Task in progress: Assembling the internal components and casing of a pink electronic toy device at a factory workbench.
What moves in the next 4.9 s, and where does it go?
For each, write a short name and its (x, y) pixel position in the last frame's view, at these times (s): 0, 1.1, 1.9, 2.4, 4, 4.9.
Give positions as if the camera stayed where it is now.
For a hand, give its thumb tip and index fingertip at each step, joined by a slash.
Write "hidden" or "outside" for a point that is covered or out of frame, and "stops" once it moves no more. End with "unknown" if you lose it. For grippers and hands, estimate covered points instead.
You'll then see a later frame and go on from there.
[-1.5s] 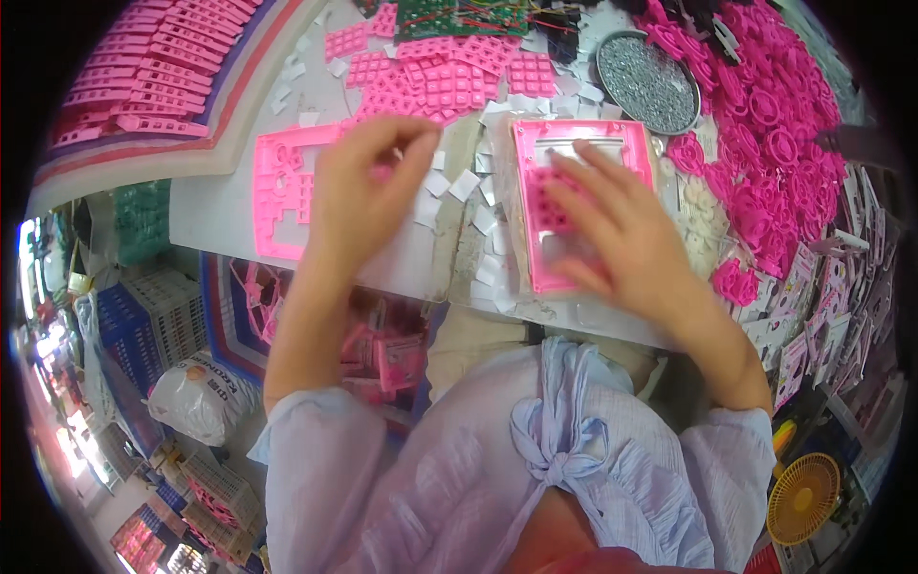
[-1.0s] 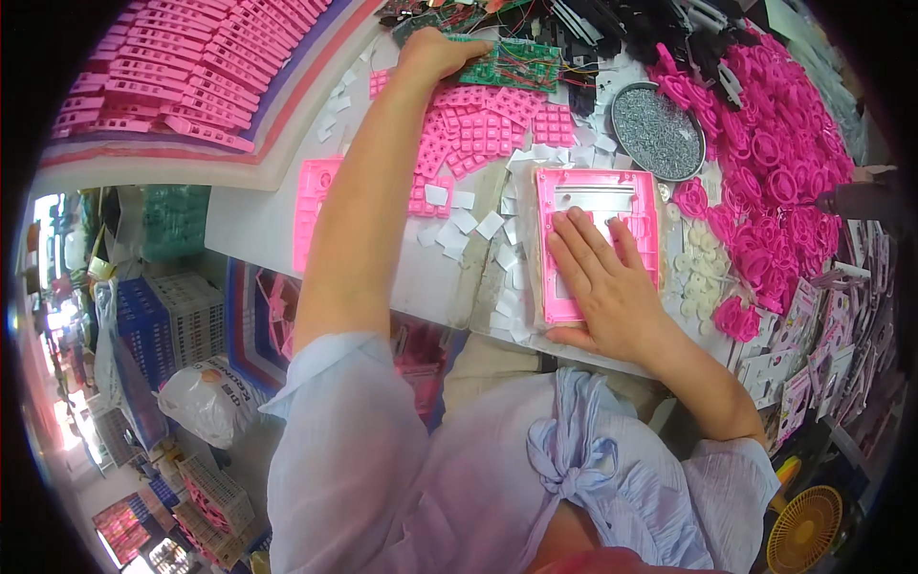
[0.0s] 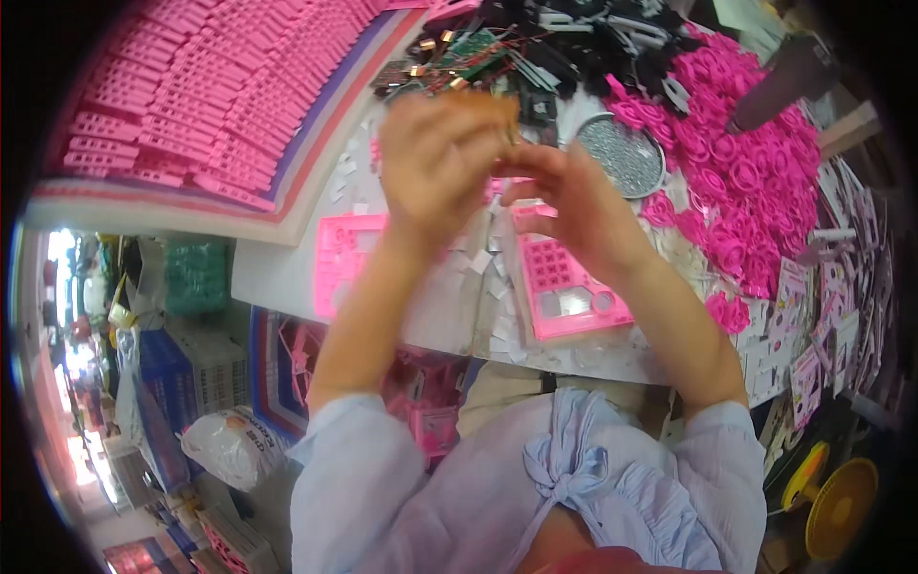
brown and green circuit board with wires: (478, 115) (504, 250) (583, 369) (573, 272) (552, 258) (552, 258)
gray electric screwdriver: (785, 82) (785, 82) (785, 82) (785, 82) (780, 110) (717, 257)
left hand: (496, 144)/(508, 139) (492, 279)/(526, 234) (558, 374)/(571, 357) (554, 384)/(559, 326) (632, 164)/(625, 154) (586, 302)/(591, 291)
right hand: (546, 158)/(511, 156) (548, 216)/(525, 235) (624, 400)/(594, 310) (577, 265)/(560, 245) (752, 92)/(743, 79) (722, 279)/(724, 210)

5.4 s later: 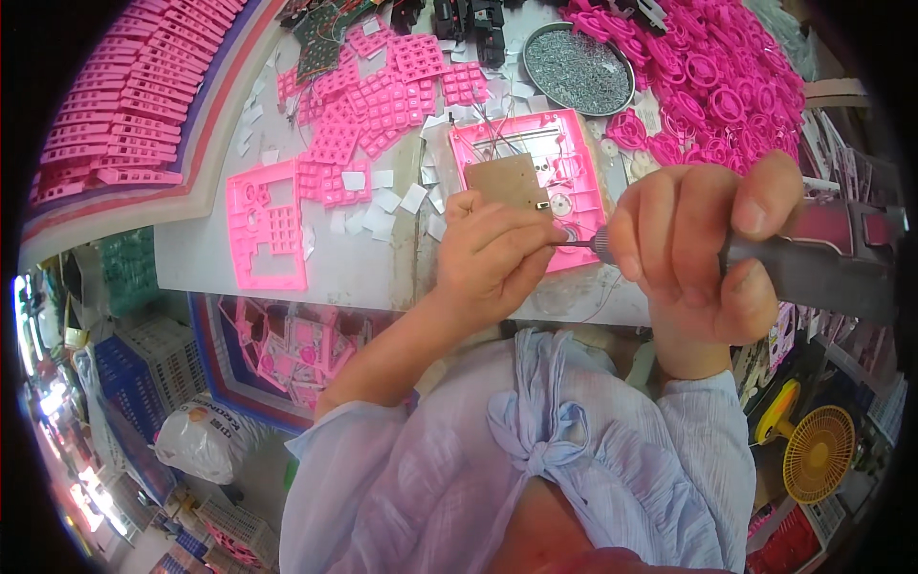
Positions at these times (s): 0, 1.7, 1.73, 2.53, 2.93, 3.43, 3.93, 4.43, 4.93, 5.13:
gray electric screwdriver: (789, 258) (722, 181) (724, 180) (798, 225) (774, 151) (687, 193) (669, 191) (675, 150) (615, 97) (603, 107)
left hand: (547, 246)/(558, 238) (533, 217)/(531, 208) (535, 218)/(532, 208) (580, 200)/(588, 187) (565, 70)/(556, 58) (577, 70)/(568, 72) (495, 232)/(496, 221) (506, 235)/(476, 224) (486, 307)/(474, 311) (437, 251)/(431, 242)
right hand: (751, 299)/(760, 209) (630, 184)/(614, 114) (631, 184)/(613, 115) (754, 218)/(744, 145) (700, 131)/(696, 85) (548, 204)/(565, 164) (519, 218)/(538, 173) (515, 173)/(524, 129) (464, 145)/(468, 124) (442, 153)/(448, 138)

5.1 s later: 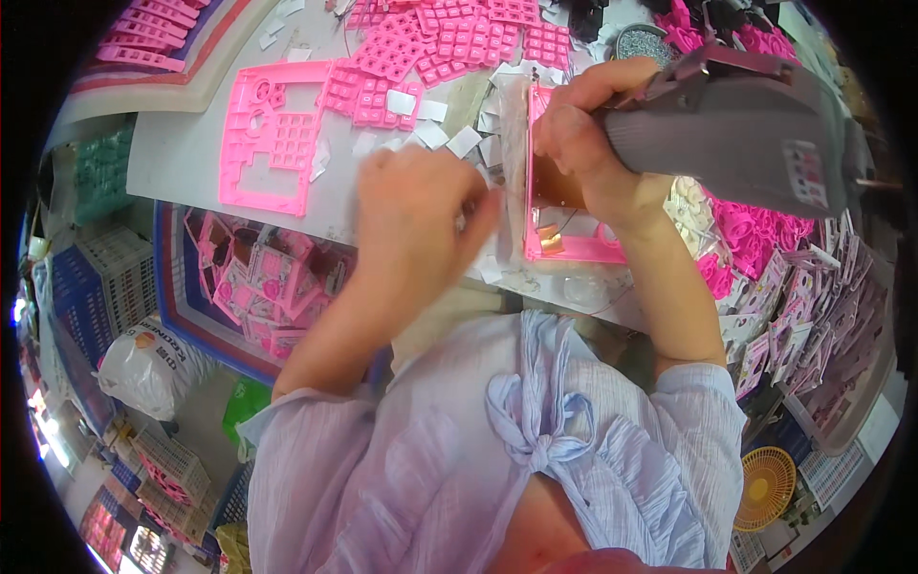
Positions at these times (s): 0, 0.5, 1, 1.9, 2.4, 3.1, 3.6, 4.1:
gray electric screwdriver: (724, 136) (817, 206) (844, 192) stops
left hand: (475, 206)/(475, 194) (545, 236)/(545, 224) (603, 204)/(606, 185) (571, 220)/(573, 208) (561, 219)/(567, 203) (547, 197)/(549, 186) (545, 209)/(562, 188) (546, 202)/(566, 177)
right hand: (553, 105)/(569, 93) (672, 165)/(677, 119) (607, 207)/(604, 163) (596, 203)/(598, 200) (599, 203)/(600, 197) (580, 228)/(587, 215) (566, 236)/(569, 228) (569, 243)/(562, 222)

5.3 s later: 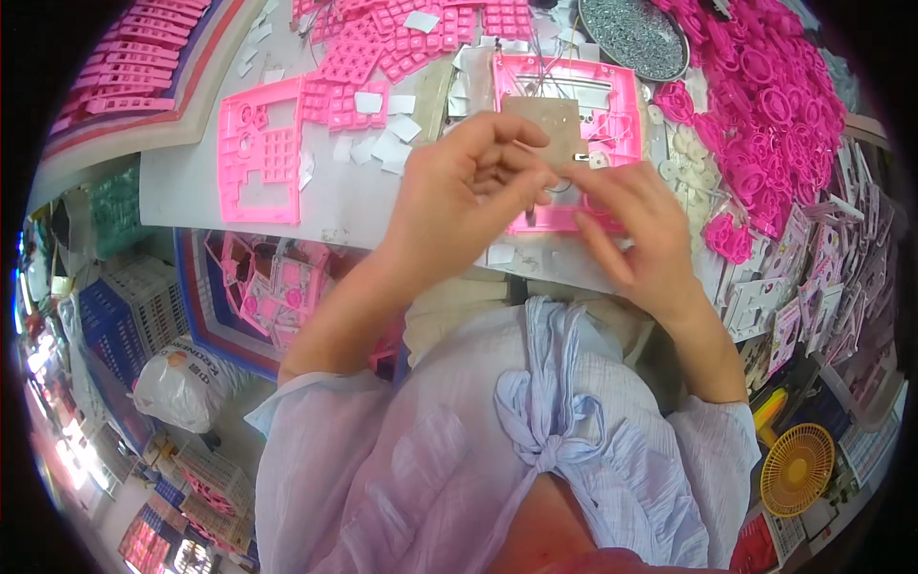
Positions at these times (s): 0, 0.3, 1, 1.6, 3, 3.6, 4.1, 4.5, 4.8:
left hand: (533, 172)/(532, 129) (562, 166)/(562, 129) (565, 242)/(580, 223) (556, 245)/(608, 227) (550, 62)/(545, 49) (560, 71)/(562, 54) (564, 103)/(563, 97) (571, 112)/(572, 101) (581, 124)/(578, 114)
right hand: (577, 223)/(571, 179) (577, 227)/(583, 200) (622, 228)/(625, 218) (628, 244)/(625, 222) (557, 153)/(539, 138) (603, 110)/(611, 104) (594, 143)/(605, 136) (593, 160)/(604, 155) (601, 151)/(611, 143)

